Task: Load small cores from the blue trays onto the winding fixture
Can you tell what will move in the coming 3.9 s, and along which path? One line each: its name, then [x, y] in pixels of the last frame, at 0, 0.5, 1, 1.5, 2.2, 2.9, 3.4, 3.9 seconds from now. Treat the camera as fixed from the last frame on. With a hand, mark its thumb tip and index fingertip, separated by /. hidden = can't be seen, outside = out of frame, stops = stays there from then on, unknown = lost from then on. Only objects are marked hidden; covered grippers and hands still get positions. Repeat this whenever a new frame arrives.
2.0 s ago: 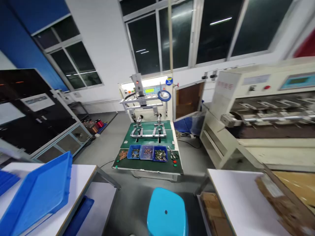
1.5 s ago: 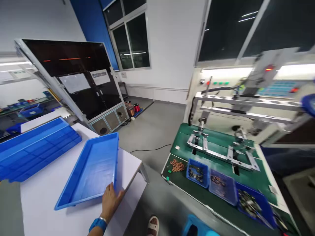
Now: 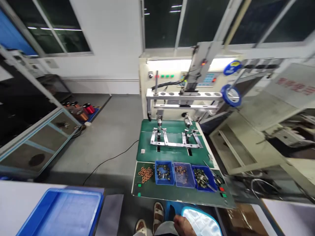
light blue plastic stool: [202, 223] [215, 225] [215, 225] [215, 225] [215, 225] [215, 225] hidden hidden
small dark cylindrical core: hidden hidden hidden [162, 161] [166, 165] [193, 159] [180, 158] [172, 151]
small ring-shaped core: hidden hidden hidden hidden [193, 156] [199, 153] [197, 138] [193, 131]
right hand: [175, 221]/[177, 225] [185, 187]/[181, 191] [169, 170]/[167, 171] [169, 168]/[166, 167] [188, 156]/[189, 153] [198, 160]/[199, 145] [196, 138]/[195, 137] [194, 131]/[193, 130]

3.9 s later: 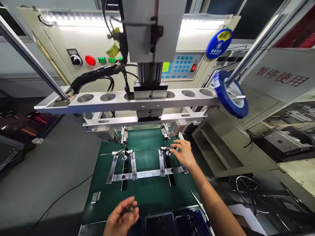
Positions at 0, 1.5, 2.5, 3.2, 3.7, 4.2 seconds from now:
small dark cylindrical core: [131, 209] [125, 181] [127, 183] [130, 186] [132, 189] [120, 155]
left hand: [132, 210]/[131, 199] [128, 182]/[127, 175] [130, 183]/[129, 179] [133, 186]/[130, 181] [136, 189]/[132, 183] [120, 157]/[119, 153]

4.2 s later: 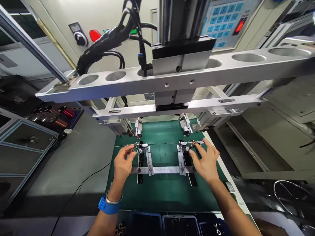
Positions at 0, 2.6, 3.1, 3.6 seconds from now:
right hand: [191, 150]/[192, 145] [171, 231]/[169, 226] unknown

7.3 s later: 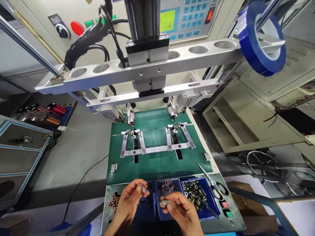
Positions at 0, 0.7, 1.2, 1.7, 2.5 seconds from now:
small gray cylindrical core: [165, 203] [177, 166] [183, 145] [178, 125] [176, 126]
small gray cylindrical core: [143, 188] [126, 130] [129, 133] stops
left hand: [140, 186]/[145, 185] [125, 129]/[127, 128] [129, 132]/[130, 133] stops

